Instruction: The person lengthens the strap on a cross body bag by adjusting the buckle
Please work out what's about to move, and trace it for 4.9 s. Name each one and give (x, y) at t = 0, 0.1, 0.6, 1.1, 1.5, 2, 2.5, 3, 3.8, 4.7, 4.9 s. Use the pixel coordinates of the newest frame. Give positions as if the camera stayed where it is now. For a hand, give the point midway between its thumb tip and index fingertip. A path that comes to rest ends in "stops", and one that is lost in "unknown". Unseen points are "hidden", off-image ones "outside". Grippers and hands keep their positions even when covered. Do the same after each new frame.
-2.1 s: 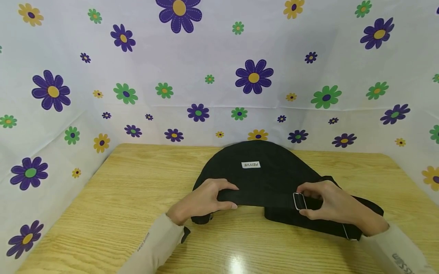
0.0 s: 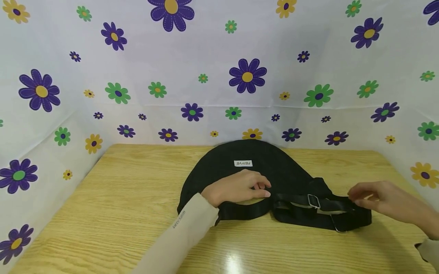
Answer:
left hand: (269, 190) (272, 191) (282, 191) (283, 201) (277, 210) (265, 215) (259, 215) (248, 214) (228, 216) (199, 207) (198, 207)
right hand: (348, 197) (349, 198) (350, 205) (348, 207) (347, 208) (354, 204) (354, 202) (357, 197) (361, 194) (356, 190) (359, 198)

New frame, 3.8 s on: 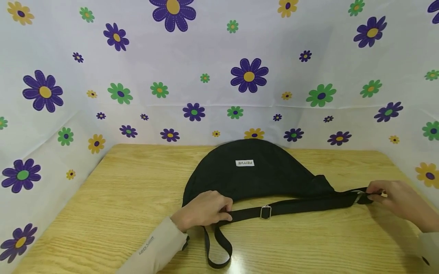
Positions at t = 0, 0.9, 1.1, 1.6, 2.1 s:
left hand: (230, 216) (201, 207) (199, 207) (193, 203) (198, 220)
right hand: (365, 195) (359, 191) (362, 199) (374, 206) (366, 214)

